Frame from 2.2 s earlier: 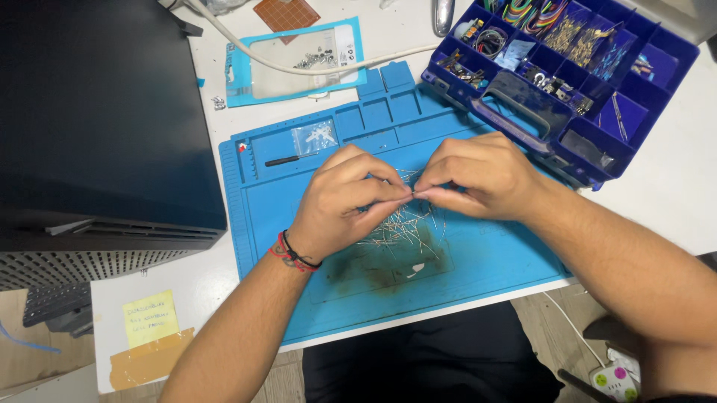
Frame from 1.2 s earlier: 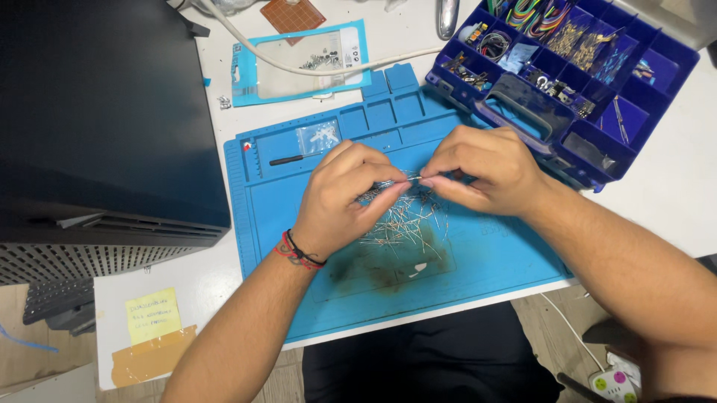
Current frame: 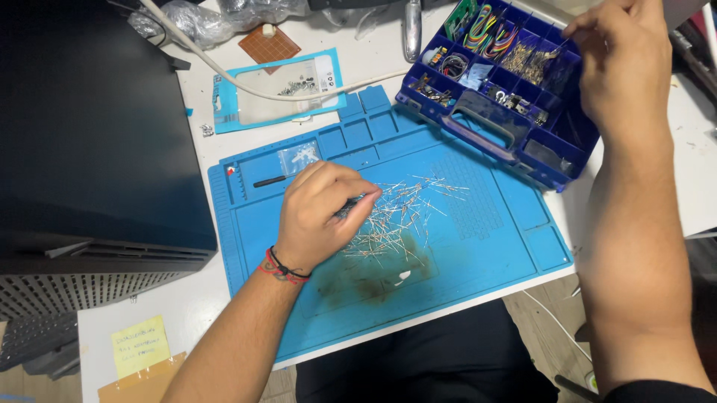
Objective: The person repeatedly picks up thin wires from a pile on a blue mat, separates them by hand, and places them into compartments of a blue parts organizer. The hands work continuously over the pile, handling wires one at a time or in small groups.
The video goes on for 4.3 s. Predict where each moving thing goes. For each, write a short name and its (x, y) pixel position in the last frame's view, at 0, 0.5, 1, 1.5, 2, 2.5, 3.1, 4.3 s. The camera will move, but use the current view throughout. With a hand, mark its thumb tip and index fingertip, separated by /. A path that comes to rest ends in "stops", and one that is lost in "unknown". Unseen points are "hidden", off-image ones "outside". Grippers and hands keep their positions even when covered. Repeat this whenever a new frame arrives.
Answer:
right hand: (583, 36)/(569, 33) (553, 45)/(554, 38) (420, 170)/(422, 160) (402, 199)/(404, 188) (394, 194)/(403, 190) (389, 193)/(394, 184) (389, 188)/(391, 182) (389, 185)/(397, 180)

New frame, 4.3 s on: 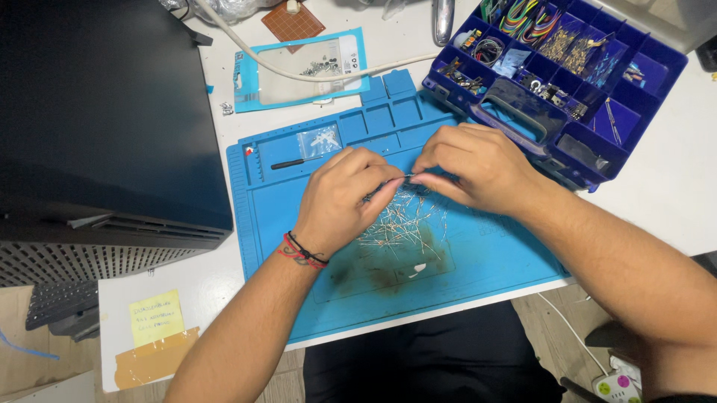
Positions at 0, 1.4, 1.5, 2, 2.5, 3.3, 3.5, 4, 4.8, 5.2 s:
small resistor with thin wire leads: (408, 176) (514, 84) (562, 43) (597, 49) hidden hidden hidden hidden hidden hidden
left hand: (398, 179)/(402, 174) (400, 180)/(398, 169) (400, 181)/(398, 171) (399, 179)/(402, 172) (380, 192)/(401, 184) (376, 179)/(384, 170) (379, 180)/(386, 172) (402, 188)/(401, 182) (400, 183)/(403, 176) (398, 178)/(403, 175)
right hand: (412, 173)/(420, 169) (531, 80)/(520, 80) (585, 50)/(577, 41) (611, 43)/(614, 35) (564, 44)/(574, 24) (428, 167)/(430, 167) (419, 170)/(430, 166) (416, 179)/(423, 177) (412, 174)/(417, 174) (411, 170)/(415, 169)

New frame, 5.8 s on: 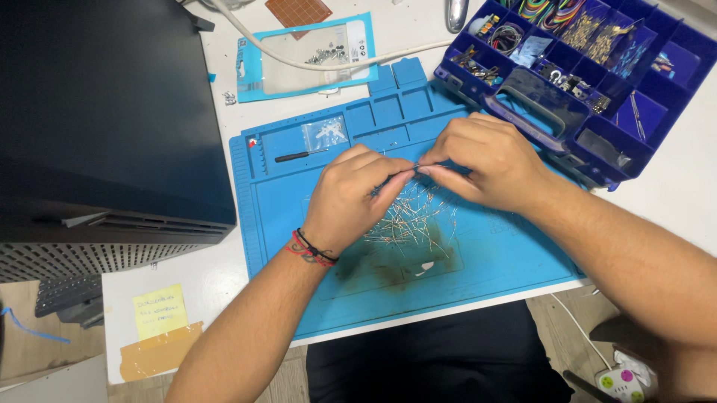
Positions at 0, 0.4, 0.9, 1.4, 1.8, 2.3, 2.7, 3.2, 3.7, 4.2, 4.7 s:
small resistor with thin wire leads: (417, 167) (419, 173) (418, 176) (422, 182) stops
left hand: (408, 173)/(413, 167) (410, 175)/(415, 171) (412, 177)/(414, 176) (415, 183)/(417, 187) (415, 181)/(420, 182) (418, 184)/(425, 182) (420, 184)/(427, 181) (414, 179)/(419, 180) (416, 180)/(423, 179) (420, 184)/(422, 187) (417, 181)/(420, 178)
right hand: (419, 166)/(426, 166) (421, 173)/(424, 173) (420, 171)/(422, 172) (424, 177)/(426, 179) (426, 177)/(427, 175) (426, 178)/(429, 181) (425, 179)/(429, 181) (422, 177)/(422, 177) (422, 174)/(424, 175) stops

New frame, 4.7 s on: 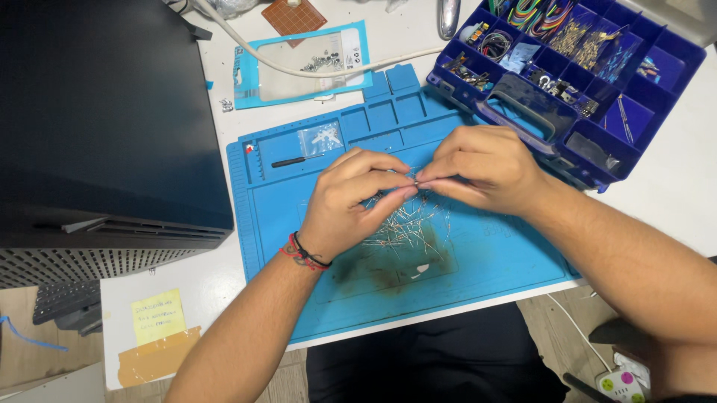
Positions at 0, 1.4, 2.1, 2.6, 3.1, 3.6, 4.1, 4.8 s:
small resistor with thin wire leads: (417, 184) (602, 34) hidden hidden hidden hidden hidden hidden
left hand: (411, 186)/(413, 183) (401, 178)/(402, 168) (328, 161)/(351, 145) (343, 198)/(336, 185) (367, 195)/(363, 197) (371, 177)/(364, 186) (385, 187)/(371, 194) (395, 182)/(400, 179)
right hand: (417, 176)/(419, 180) (634, 22)/(611, 19) (461, 144)/(462, 137) (405, 205)/(403, 181) (397, 211)/(404, 196) (400, 199)/(418, 187) (400, 188)/(407, 185) (405, 177)/(408, 174)

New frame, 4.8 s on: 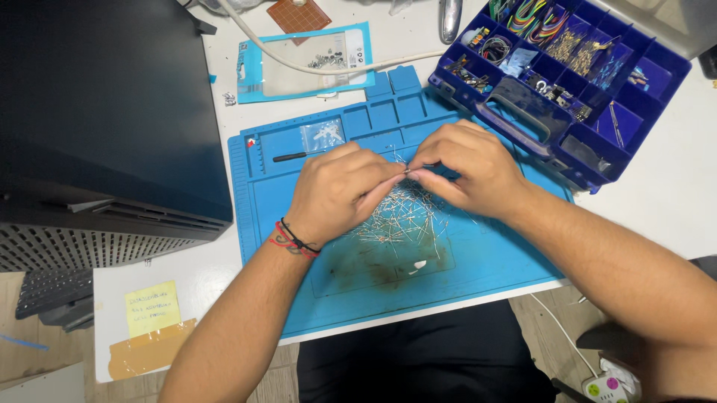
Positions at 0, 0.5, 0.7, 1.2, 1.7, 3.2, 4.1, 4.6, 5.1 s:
right hand: (409, 171)/(411, 169) (410, 172)/(417, 171) (409, 171)/(415, 171) (410, 169)/(413, 169) (408, 178)/(411, 166) (421, 156)/(420, 155) (413, 169)/(414, 167) stops

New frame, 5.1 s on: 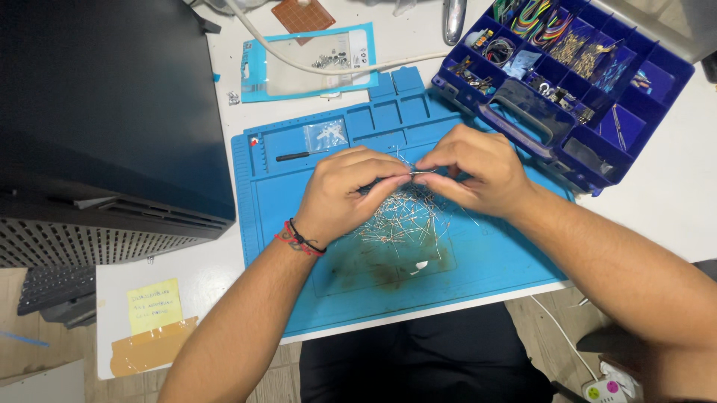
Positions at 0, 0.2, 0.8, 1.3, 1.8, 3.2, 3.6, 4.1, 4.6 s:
small resistor with thin wire leads: (416, 172) (412, 172) (412, 172) (409, 177) (412, 174) (415, 161) (414, 167) (448, 159) (624, 25)
left hand: (405, 175)/(414, 173) (407, 176)/(414, 169) (404, 175)/(409, 172) (404, 180)/(404, 181) (405, 177)/(410, 175) (404, 170)/(409, 158) (405, 170)/(415, 164) (417, 182)/(418, 161) (416, 190)/(414, 189)
right hand: (417, 173)/(418, 168) (417, 169)/(415, 169) (414, 169)/(417, 169) (415, 169)/(416, 173) (416, 169)/(416, 171) (422, 157)/(425, 154) (420, 163)/(420, 162) (450, 154)/(455, 157) (648, 16)/(657, 4)

